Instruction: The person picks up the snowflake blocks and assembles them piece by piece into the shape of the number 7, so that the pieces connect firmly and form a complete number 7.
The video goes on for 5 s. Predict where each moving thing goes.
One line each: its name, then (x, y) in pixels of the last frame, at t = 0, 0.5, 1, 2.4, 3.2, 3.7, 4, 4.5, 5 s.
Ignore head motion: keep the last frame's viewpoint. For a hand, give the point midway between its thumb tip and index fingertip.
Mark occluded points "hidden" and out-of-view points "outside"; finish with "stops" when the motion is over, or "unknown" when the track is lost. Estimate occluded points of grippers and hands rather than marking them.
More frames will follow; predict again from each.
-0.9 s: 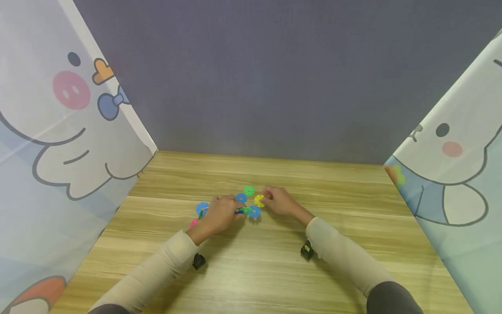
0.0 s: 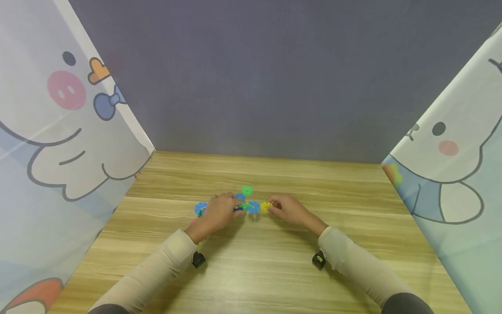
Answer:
right hand: (266, 211) (265, 212) (266, 210) (261, 212) (255, 196) (243, 198) (239, 198) (238, 200) (242, 204)

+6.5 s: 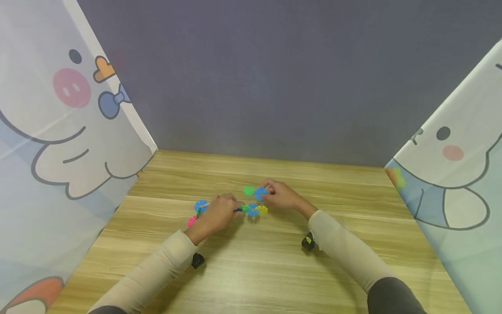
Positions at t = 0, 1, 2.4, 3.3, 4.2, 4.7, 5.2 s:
multicolored snowflake block chain: (241, 209) (240, 206) (244, 208) (245, 205) (243, 205) (214, 203) (210, 204)
blue snowflake block: (260, 194) (273, 204) (274, 208) (272, 207) (269, 206) (264, 207) (262, 207)
left hand: (242, 214) (241, 210) (245, 212) (245, 210) (246, 207) (261, 209) (263, 208)
right hand: (260, 195) (274, 203) (271, 206) (270, 205) (266, 205) (261, 205) (260, 205)

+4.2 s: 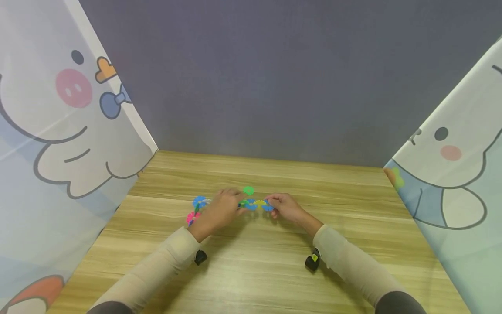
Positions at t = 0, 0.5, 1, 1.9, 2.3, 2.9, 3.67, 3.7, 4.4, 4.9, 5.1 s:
multicolored snowflake block chain: (243, 204) (214, 202) (211, 204) (205, 203) stops
blue snowflake block: (268, 206) (264, 207) (262, 207) (257, 207) stops
green snowflake block: (249, 190) (249, 190) (249, 190) (249, 190) (249, 190) (248, 191) (249, 190) (249, 190) (252, 193) (256, 196) (259, 198)
left hand: (246, 207) (261, 209) (262, 207) (256, 211) (252, 212) stops
right hand: (265, 204) (261, 204) (260, 205) (260, 202) (258, 194) (252, 191) (249, 191) (249, 191) (253, 194) (256, 199) (260, 202)

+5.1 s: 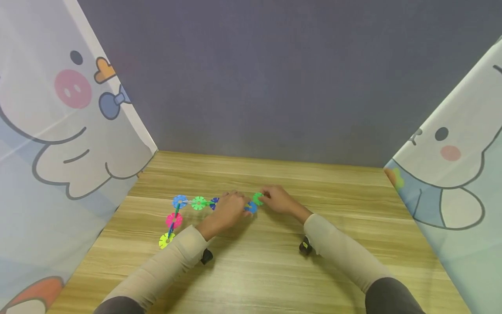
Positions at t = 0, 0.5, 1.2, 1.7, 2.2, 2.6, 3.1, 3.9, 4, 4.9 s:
multicolored snowflake block chain: (200, 203) (200, 202) (200, 202) (202, 202) (203, 200) (204, 200) (208, 196) (229, 185) (229, 185) (239, 184)
yellow snowflake block: hidden hidden hidden hidden hidden hidden hidden (263, 196) (265, 196) (272, 202)
blue snowflake block: (252, 208) (252, 206) (253, 204) (254, 205) (256, 205) (256, 205) (257, 205) (271, 202) (273, 202) (281, 209)
green snowflake block: (257, 198) (262, 202) (263, 203) (264, 203) (265, 204) (264, 204) (265, 204) (279, 203) (281, 203) (289, 211)
left hand: (249, 212) (250, 210) (250, 208) (252, 207) (254, 209) (254, 208) (256, 207) (213, 177) (208, 176) (212, 181)
right hand: (259, 202) (264, 206) (264, 209) (265, 211) (264, 212) (262, 212) (266, 213) (278, 212) (280, 212) (288, 221)

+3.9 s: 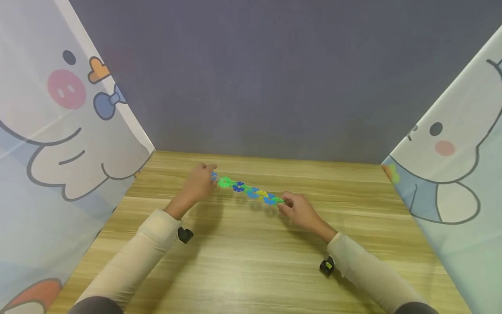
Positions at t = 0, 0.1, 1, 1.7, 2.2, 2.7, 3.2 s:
multicolored snowflake block chain: (227, 183) (228, 183) (238, 183) (255, 183) (264, 184) (268, 189) (270, 191)
yellow snowflake block: (262, 194) (264, 194) (272, 199) (275, 212) (274, 218) (271, 224) (269, 225)
blue snowflake block: (271, 200) (273, 200) (280, 206) (279, 221) (276, 229) (271, 234) (269, 235)
green snowflake block: (278, 201) (281, 201) (289, 208) (286, 228) (279, 238) (273, 242) (270, 243)
left hand: (212, 176) (207, 175) (211, 180) (233, 174) (247, 171) (257, 177) (257, 177)
right hand: (278, 209) (280, 210) (288, 218) (282, 233) (276, 245) (269, 250) (267, 251)

